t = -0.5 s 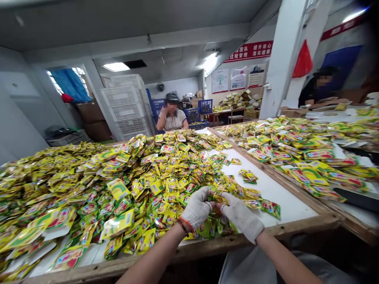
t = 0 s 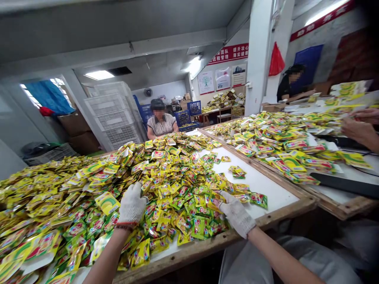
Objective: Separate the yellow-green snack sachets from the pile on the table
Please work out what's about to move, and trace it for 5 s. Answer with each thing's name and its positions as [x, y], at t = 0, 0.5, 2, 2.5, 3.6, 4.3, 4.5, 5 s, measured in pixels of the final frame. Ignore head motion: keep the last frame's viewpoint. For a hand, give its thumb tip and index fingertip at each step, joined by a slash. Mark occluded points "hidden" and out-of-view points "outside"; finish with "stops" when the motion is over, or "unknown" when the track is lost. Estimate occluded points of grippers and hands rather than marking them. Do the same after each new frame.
small yellow-green snack carton: [144, 188] [177, 206] [202, 215] [201, 236] hidden hidden hidden hidden
bunch of yellow snack sachets: hidden hidden hidden hidden [207, 195] [200, 208] [202, 206] [203, 205]
small yellow-green snack carton: hidden hidden hidden hidden hidden [106, 244] [116, 235] [182, 209]
left hand: [145, 196]/[144, 187] [177, 215]/[170, 206] [198, 224]/[198, 202] [203, 218]/[204, 210] [200, 194]/[197, 195] [183, 218]/[181, 204] [117, 244]/[130, 216] [179, 217]/[173, 198]
right hand: [214, 201]/[213, 195] [212, 201]/[211, 198] [213, 212]/[211, 217] [209, 224]/[215, 222] [212, 192]/[212, 193] [202, 211]/[200, 208] [203, 207]/[203, 206] [202, 201]/[204, 197]

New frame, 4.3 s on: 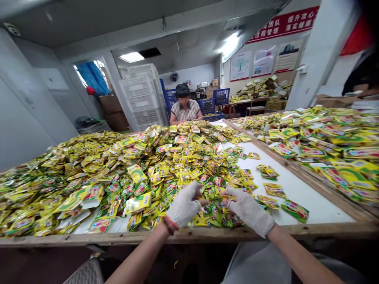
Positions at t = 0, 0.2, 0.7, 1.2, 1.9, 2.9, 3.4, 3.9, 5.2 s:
bunch of yellow snack sachets: [221, 196] [224, 195] [227, 194] [230, 196] [227, 196] hidden hidden hidden hidden
small yellow-green snack carton: [138, 204] [145, 199] [211, 192] [218, 202] [226, 206] [224, 210] [219, 198] [292, 125] hidden
left hand: [204, 201]/[203, 188] [144, 206]/[155, 187] [202, 199]/[197, 181] [208, 209]/[211, 190] [218, 212]/[215, 193] [218, 214]/[216, 195] [216, 201]/[207, 190] [217, 180]/[214, 175] [246, 192]/[239, 189]
right hand: [224, 200]/[221, 197] [225, 196]/[224, 196] [228, 190]/[228, 186] [232, 194]/[232, 192] [233, 197]/[225, 188] [224, 209]/[219, 206] [223, 206]/[228, 209] [275, 155]/[272, 151] [254, 195]/[254, 191]

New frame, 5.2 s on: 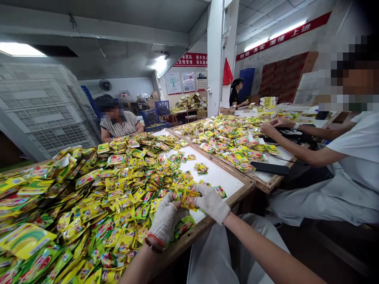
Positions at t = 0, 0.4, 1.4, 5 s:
bunch of yellow snack sachets: [188, 196] [180, 202] [182, 206] hidden
left hand: [183, 199]/[178, 198] [179, 202]/[176, 201] [127, 232]/[136, 214] [65, 189]/[63, 188]
right hand: [189, 198]/[190, 193] [183, 198]/[181, 193] [181, 204]/[181, 200] unknown

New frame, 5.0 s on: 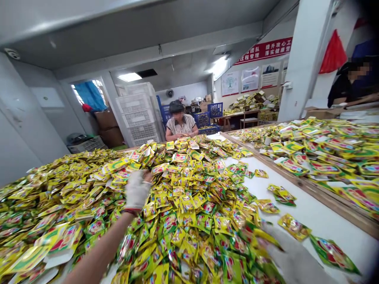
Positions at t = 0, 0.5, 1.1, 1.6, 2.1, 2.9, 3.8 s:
bunch of yellow snack sachets: hidden hidden [272, 265] [278, 259] [281, 254] [299, 258] [302, 250]
bunch of yellow-green snack cartons: [130, 162] [150, 167] [170, 172] [195, 174] [180, 192] stops
small yellow-green snack carton: hidden hidden hidden hidden [227, 179] [249, 220] [257, 255]

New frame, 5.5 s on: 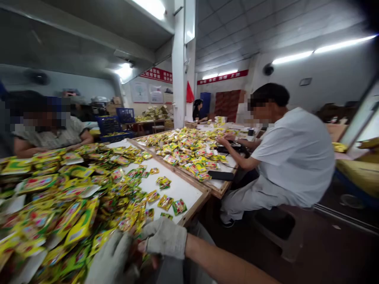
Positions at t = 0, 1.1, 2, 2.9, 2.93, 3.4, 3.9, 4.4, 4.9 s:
small yellow-green snack carton: [135, 252] [165, 148] hidden hidden hidden hidden hidden hidden hidden
bunch of yellow snack sachets: hidden hidden [149, 205] [137, 226] [137, 228] [142, 215] [139, 224] [136, 231] [135, 229]
small yellow-green snack carton: [83, 222] [83, 222] [83, 222] [83, 222] [83, 222] [82, 213] [113, 247] [126, 249] [124, 245]
left hand: [134, 255]/[136, 240] [91, 238]/[94, 241] [141, 195]/[139, 192] [130, 227]/[126, 220] [129, 228]/[125, 221] [94, 227]/[87, 215] [108, 258]/[108, 230] [109, 270]/[124, 232] [109, 264]/[121, 229]
right hand: [142, 252]/[154, 249] [168, 164]/[166, 165] [154, 202]/[156, 202] [141, 219]/[144, 221] [141, 219]/[144, 220] [135, 218]/[135, 212] [134, 222]/[135, 220] [139, 232]/[144, 233] [140, 228]/[145, 230]

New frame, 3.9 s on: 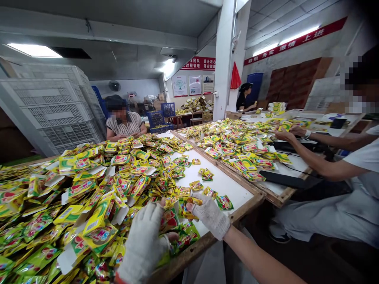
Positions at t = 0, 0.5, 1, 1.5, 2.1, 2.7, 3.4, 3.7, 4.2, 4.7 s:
small yellow-green snack carton: [169, 219] [178, 224] [176, 220] [180, 228] [192, 168] hidden hidden hidden hidden hidden
bunch of yellow snack sachets: hidden hidden hidden hidden hidden [174, 200] [189, 206] [187, 209] [188, 206] [181, 212]
small yellow-green snack carton: hidden [100, 212] [100, 212] [100, 212] [100, 212] [100, 212] [100, 212] [100, 212] [106, 242] [155, 221]
left hand: [166, 226]/[164, 204] [166, 235]/[176, 209] [166, 231]/[173, 206] [169, 233]/[176, 209] [160, 206]/[158, 204] [170, 220]/[163, 211] [178, 201]/[180, 204] [184, 210]/[179, 208] [125, 242]/[144, 218] [160, 225]/[148, 205]
right hand: [185, 204]/[185, 202] [189, 214]/[193, 216] [189, 211]/[194, 214] [183, 230]/[190, 232] [198, 179]/[199, 182] [180, 203]/[180, 198] [191, 205]/[190, 202] [188, 206]/[189, 201] [186, 208]/[188, 210] [182, 208]/[177, 206]

